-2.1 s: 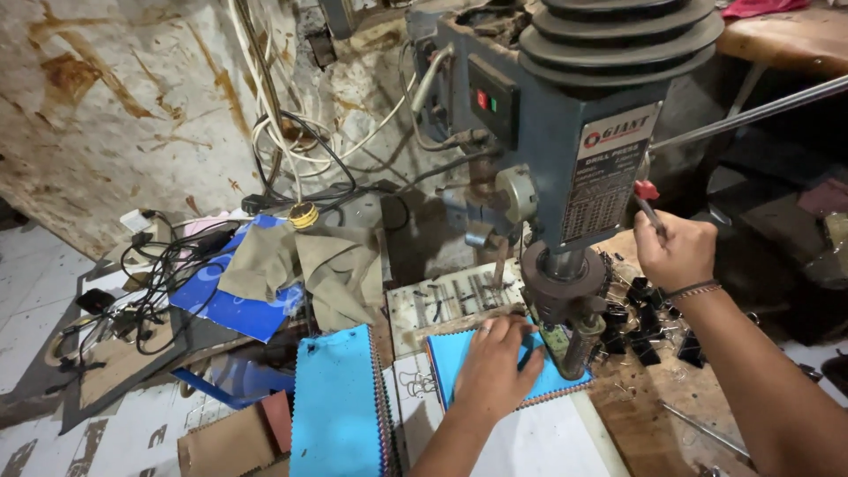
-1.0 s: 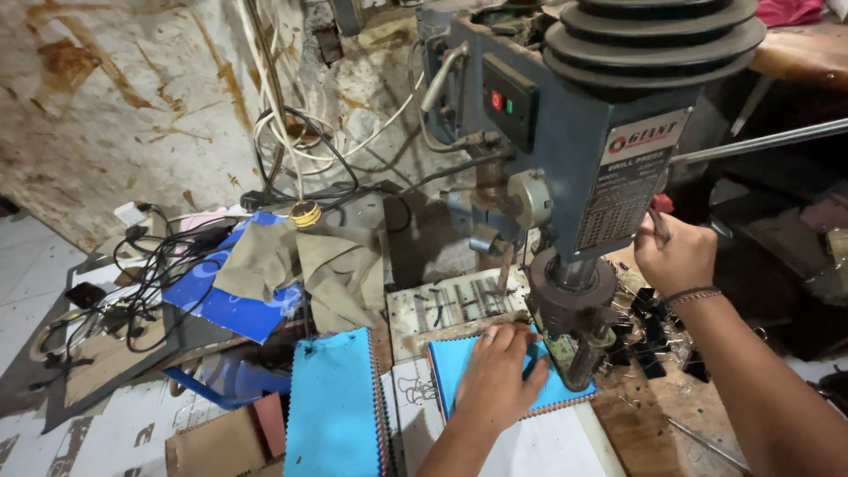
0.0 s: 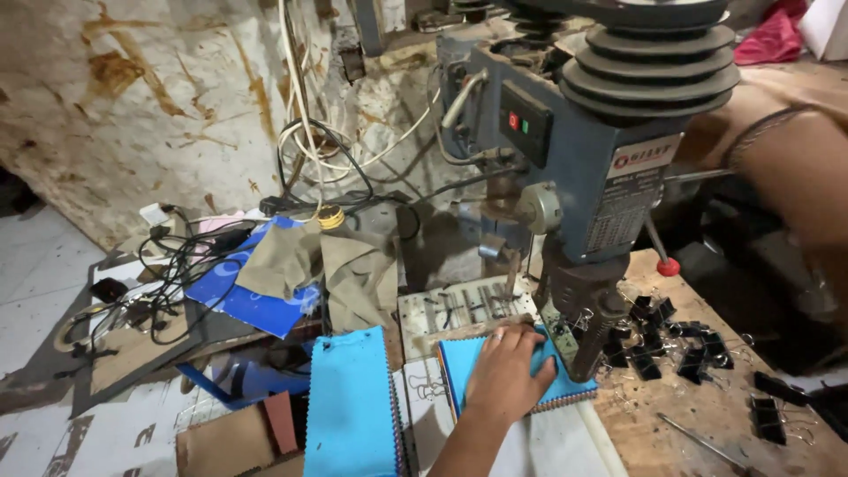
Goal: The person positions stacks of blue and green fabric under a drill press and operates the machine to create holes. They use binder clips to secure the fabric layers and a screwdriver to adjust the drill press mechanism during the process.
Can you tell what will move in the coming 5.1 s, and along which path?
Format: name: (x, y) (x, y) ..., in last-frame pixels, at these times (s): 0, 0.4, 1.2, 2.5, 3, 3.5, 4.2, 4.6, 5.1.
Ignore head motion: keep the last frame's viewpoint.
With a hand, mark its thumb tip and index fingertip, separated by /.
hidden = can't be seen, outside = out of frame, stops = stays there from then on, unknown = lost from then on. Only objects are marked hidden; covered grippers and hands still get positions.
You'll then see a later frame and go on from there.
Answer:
stack of fabric swatches with blue and green faces: (515, 370) (517, 369) (516, 405) outside outside outside outside outside outside
screwdriver with dark brown handle: (722, 454) (722, 454) outside outside outside outside outside outside outside
left hand: (554, 356)/(542, 338) (552, 359)/(541, 340) (516, 432)/(532, 409) outside outside outside outside outside outside
right hand: (779, 70)/(798, 50) (745, 166)/(740, 158) outside outside outside outside outside outside outside

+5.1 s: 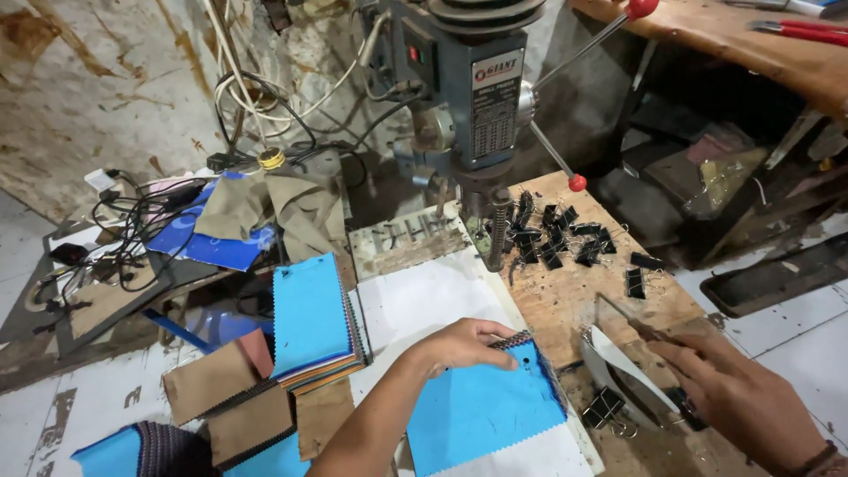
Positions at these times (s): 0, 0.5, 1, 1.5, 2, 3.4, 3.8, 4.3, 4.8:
screwdriver with dark brown handle: (649, 333) (669, 402) (584, 414) (577, 413) (554, 383) (631, 382) (690, 348) (677, 362) (664, 364)
right hand: (686, 381)/(654, 345) (674, 430)/(645, 383) (613, 463)/(593, 410) (604, 437)/(582, 406) (546, 393)/(561, 372) (606, 463)/(638, 377) (701, 377)/(695, 352) (680, 389)/(679, 356) (521, 356)/(512, 314)

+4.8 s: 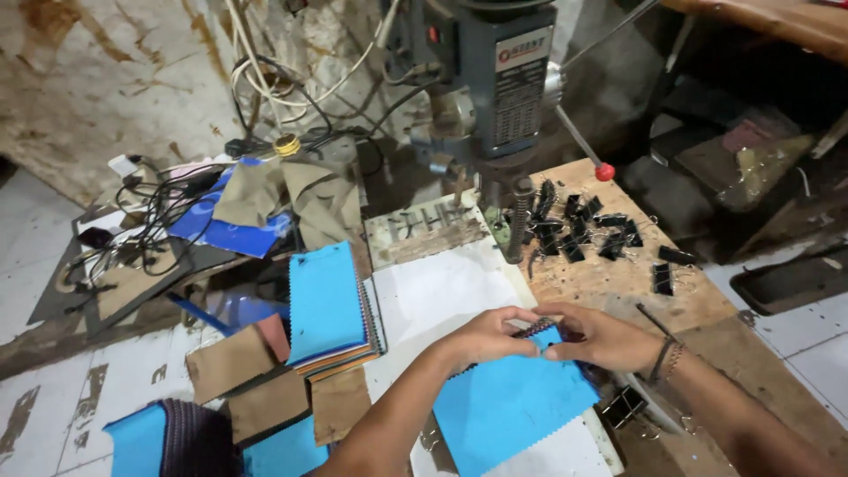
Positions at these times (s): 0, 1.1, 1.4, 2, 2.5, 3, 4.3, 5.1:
stack of fabric swatches with blue and green faces: (513, 399) (502, 363) (497, 340) (495, 397) (491, 393) (486, 391) (489, 394) (490, 397)
left hand: (539, 352)/(537, 318) (458, 397)/(429, 353) (445, 373)/(427, 338) outside/(434, 454) (454, 450)/(443, 433) (552, 412)/(551, 382) stops
right hand: (540, 350)/(531, 307) (570, 367)/(551, 326) (568, 343)/(555, 307) (622, 399)/(583, 385) (579, 401)/(565, 385) (567, 402)/(567, 402) (577, 405)/(573, 399) (585, 409)/(576, 398)

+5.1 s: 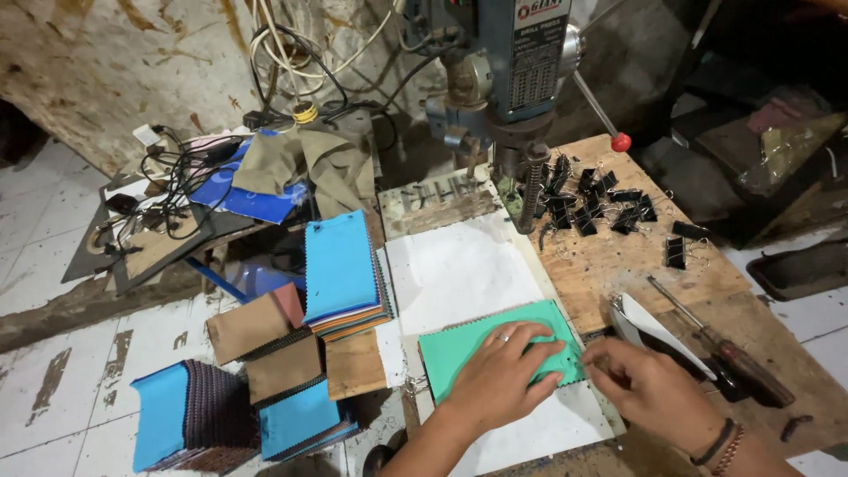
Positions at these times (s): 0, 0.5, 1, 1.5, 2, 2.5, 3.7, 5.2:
stack of fabric swatches with blue and green faces: (500, 358) (509, 357) (507, 358) (502, 356) (503, 356) (505, 356) (494, 356) (482, 259)
left hand: (560, 376)/(561, 345) (451, 363)/(451, 349) (458, 424)/(446, 392) (454, 422)/(438, 388) (453, 330)/(416, 348) (447, 335)/(419, 337) (437, 422)/(441, 399) (433, 311)/(435, 288)
right hand: (592, 374)/(583, 363) (588, 350)/(573, 331) (577, 345)/(563, 331) (568, 352)/(560, 337) (565, 330)/(569, 319) (566, 331)/(570, 317) (576, 393)/(570, 368) (542, 276)/(541, 258)

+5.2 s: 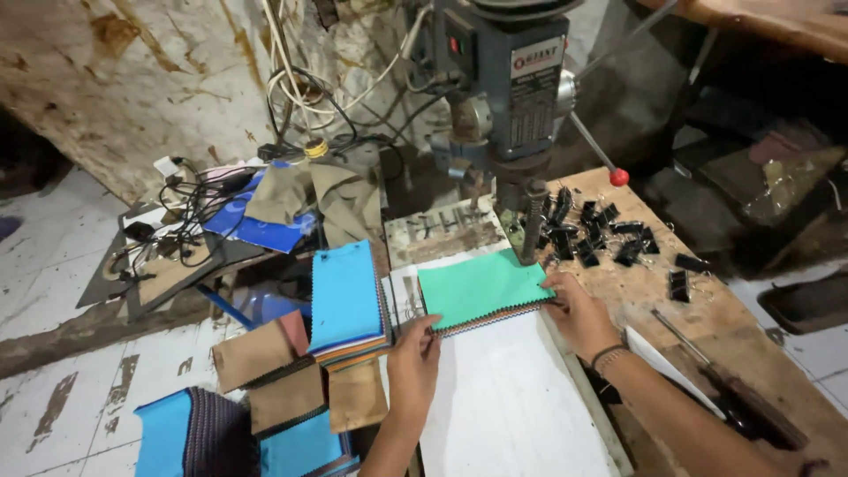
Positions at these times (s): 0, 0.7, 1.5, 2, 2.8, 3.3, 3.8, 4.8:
stack of fabric swatches with blue and green faces: (485, 290) (479, 268) stops
drill press feed handle with red knobs: (567, 90) (567, 90) (567, 90) (567, 90) (567, 90) (567, 90) (567, 90) (597, 95)
left hand: (437, 342)/(439, 318) (433, 317)/(432, 293) (435, 313)/(430, 289) (459, 301)/(452, 287) (503, 304)/(496, 254) (507, 292)/(502, 250) stops
right hand: (545, 308)/(544, 290) (541, 284)/(543, 267) (536, 282)/(540, 271) (538, 286)/(536, 270) (539, 285)/(538, 269) (538, 287)/(538, 271) (539, 287)/(539, 275) outside

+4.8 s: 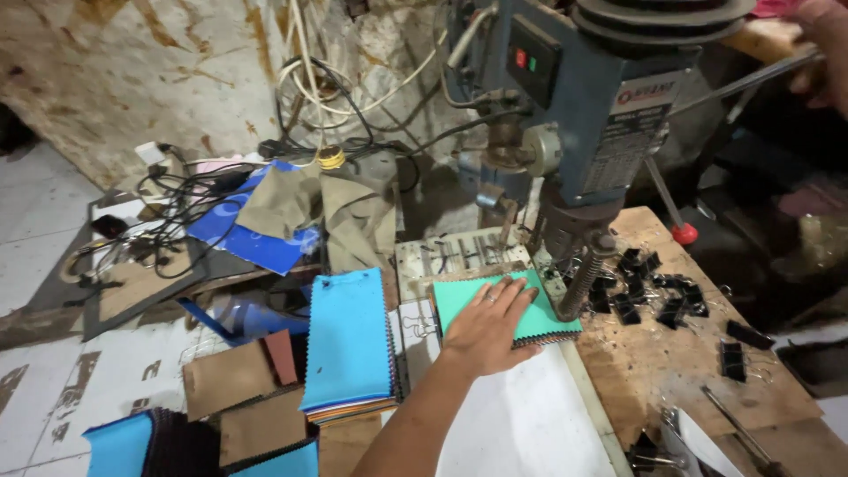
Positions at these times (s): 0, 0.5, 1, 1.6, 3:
screwdriver with dark brown handle: (761, 454) (769, 427) (776, 401) (616, 283) (595, 284)

